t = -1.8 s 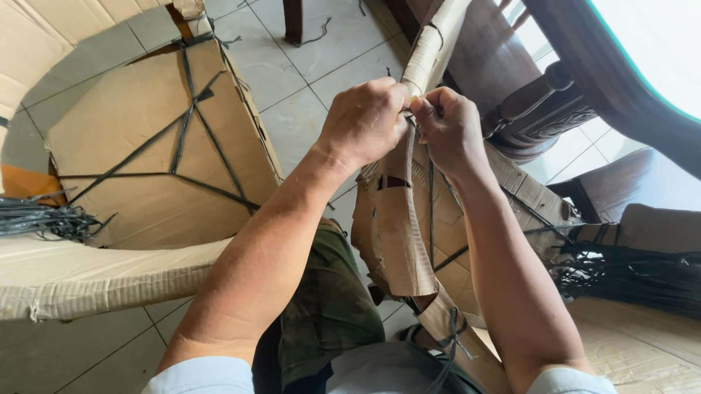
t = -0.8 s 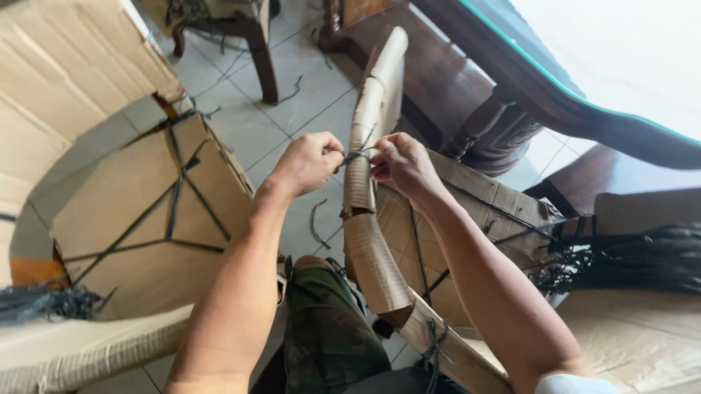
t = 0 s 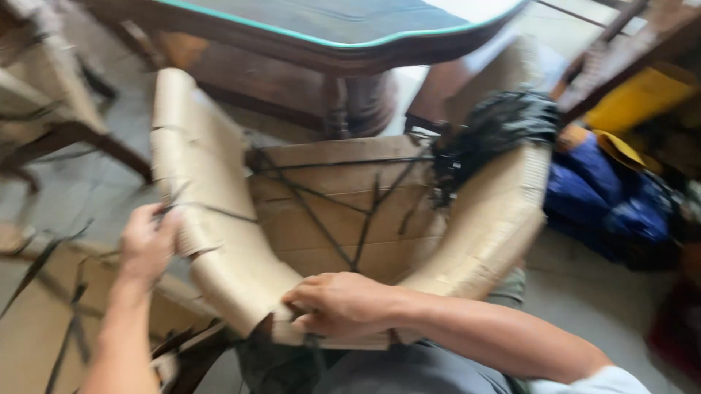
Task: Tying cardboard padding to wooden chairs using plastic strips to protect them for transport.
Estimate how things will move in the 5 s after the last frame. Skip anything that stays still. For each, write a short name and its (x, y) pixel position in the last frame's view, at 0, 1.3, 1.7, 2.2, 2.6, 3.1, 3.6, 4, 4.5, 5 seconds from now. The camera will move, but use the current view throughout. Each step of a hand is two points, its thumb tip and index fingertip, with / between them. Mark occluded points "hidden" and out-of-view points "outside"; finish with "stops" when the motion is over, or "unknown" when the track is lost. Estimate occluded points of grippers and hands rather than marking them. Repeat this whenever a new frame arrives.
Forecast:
black plastic strip: hidden (449, 107) (359, 120) (261, 104) (269, 114) (315, 128) (330, 147) (321, 198) (288, 210) (283, 157)
left hand: (176, 215)/(166, 208) (183, 204)/(170, 196) (333, 138)/(331, 113) (119, 126)/(141, 155) (81, 172)/(102, 197) (26, 214)/(50, 235) (68, 228)/(87, 243) (116, 218)/(123, 221) (242, 193)/(256, 199) (173, 185)/(185, 194)
right hand: (301, 327)/(287, 301) (478, 99)/(479, 96) (372, 122)/(373, 111) (383, 88)/(383, 106) (450, 43)/(438, 67) (541, 68)/(538, 75) (556, 60)/(542, 58) (497, 46)/(496, 67) (272, 181)/(271, 181) (304, 150)/(311, 156)

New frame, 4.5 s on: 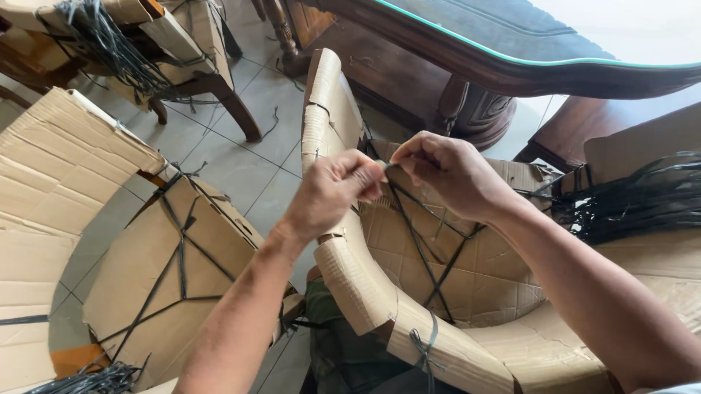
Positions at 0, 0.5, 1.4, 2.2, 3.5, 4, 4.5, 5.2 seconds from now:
black plastic strip: (411, 197) (392, 143) (375, 167) (385, 142) (335, 98) (366, 100) (361, 113) (321, 83)
left hand: (378, 168)/(383, 177) (287, 141)/(294, 152) (370, 158)/(374, 171) (341, 133)/(349, 141) (350, 90)/(345, 113) (345, 99)/(348, 107) (298, 113)/(310, 117) (305, 47)/(312, 44)
right hand: (404, 164)/(399, 164) (414, 141)/(416, 149) (368, 172)/(372, 178) (393, 140)/(392, 149) (356, 78)/(366, 81) (365, 68)/(363, 78) (350, 70)/(351, 83) (326, 85)/(335, 88)

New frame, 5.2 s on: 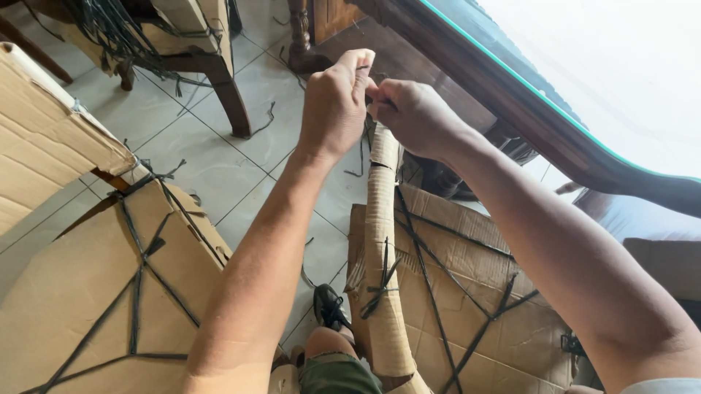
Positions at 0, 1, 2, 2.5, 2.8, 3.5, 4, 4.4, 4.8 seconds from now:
black plastic strip: (367, 101) (395, 118) (377, 117) (361, 130) (384, 127) (377, 122) (367, 134) (391, 125) (397, 128)
left hand: (365, 55)/(370, 51) (390, 112)/(393, 111) (376, 89)/(377, 112) (372, 90)/(373, 115) (352, 101)/(350, 105) (361, 123)/(354, 137) (361, 136)/(356, 151) (349, 111)/(354, 126) (389, 100)/(390, 113)
right hand: (371, 104)/(379, 109) (384, 96)/(398, 105) (379, 123)/(386, 102) (364, 130)/(371, 120) (370, 114)/(375, 119) (382, 105)/(391, 106) (359, 104)/(375, 110) (417, 117)/(421, 129) (436, 115)/(442, 130)

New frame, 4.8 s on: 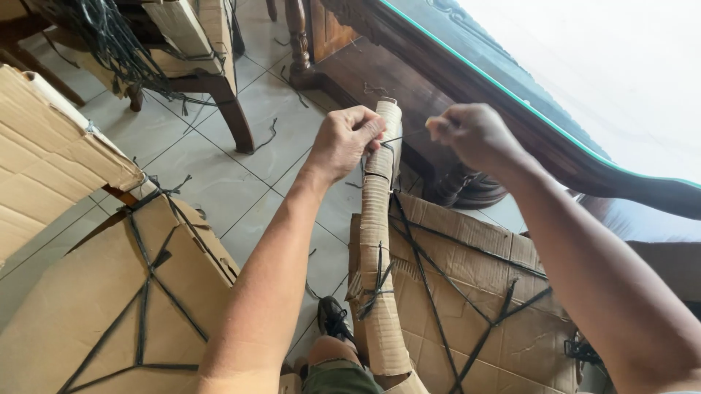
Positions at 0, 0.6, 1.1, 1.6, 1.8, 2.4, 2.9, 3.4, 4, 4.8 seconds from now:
black plastic strip: (390, 140) (370, 112) (369, 126) (370, 124) (368, 129) (374, 130) (381, 133) (389, 115) stops
left hand: (382, 113)/(383, 125) (385, 121)/(387, 124) (374, 110)/(375, 114) (374, 125)/(353, 103) (364, 126)/(352, 106) (374, 133)/(368, 129) (357, 137)/(352, 141) (379, 166)/(375, 181) (373, 151)/(374, 169) (378, 169)/(359, 176)
right hand: (428, 126)/(435, 140) (397, 111)/(388, 103) (380, 125)/(379, 125) (375, 122)/(378, 117) (375, 130)/(377, 125) (377, 123)/(377, 128) (405, 114)/(408, 117) (408, 109)/(409, 112) (410, 86)/(412, 92) (396, 200)/(391, 176)

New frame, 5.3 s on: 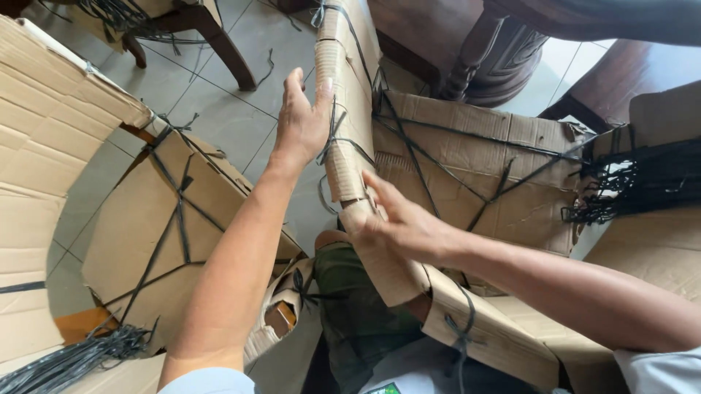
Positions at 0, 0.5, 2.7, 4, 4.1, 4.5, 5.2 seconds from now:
black plastic strip: hidden hidden (600, 45) (509, 250) (502, 244) (427, 195) (373, 226)
left hand: (330, 82)/(297, 66) (323, 110)/(295, 93) (569, 98)/(562, 106) (387, 170)/(379, 175) (349, 190)/(349, 195) (368, 239)/(373, 237) (376, 229)/(387, 230)
right hand: (358, 208)/(365, 166) (344, 256)/(361, 190) outside (488, 168)/(463, 185) (497, 156)/(471, 166) (443, 205)/(441, 201) (415, 212)/(420, 217)

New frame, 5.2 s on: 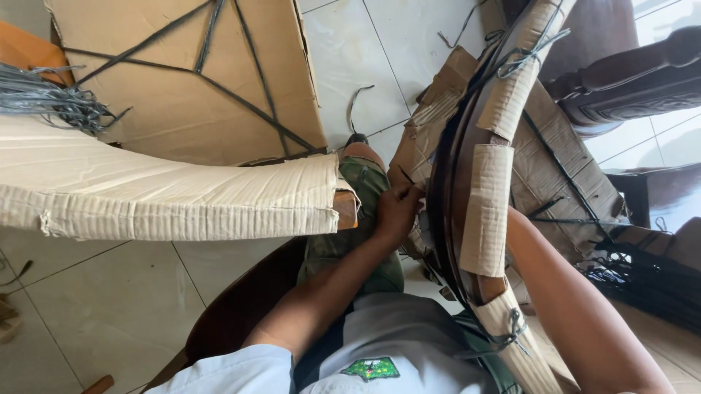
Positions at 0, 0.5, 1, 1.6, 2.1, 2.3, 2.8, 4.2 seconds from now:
black plastic strip: (410, 181) (419, 194) (507, 195) (502, 198) (528, 205) (504, 199) (491, 191) (483, 196)
left hand: (420, 185)/(425, 193) (418, 184)/(417, 189) (504, 199)/(506, 187) (510, 196)/(477, 212) (494, 190)/(487, 193) (505, 192)/(489, 189) (486, 169)/(472, 182) (469, 196)/(469, 189)
right hand: (453, 195)/(450, 202) (484, 198)/(480, 207) (517, 211)/(522, 211) (534, 191)/(531, 190) (622, 181)/(628, 180) (658, 162)/(658, 164) (496, 203)/(512, 178) (489, 191)/(480, 185)

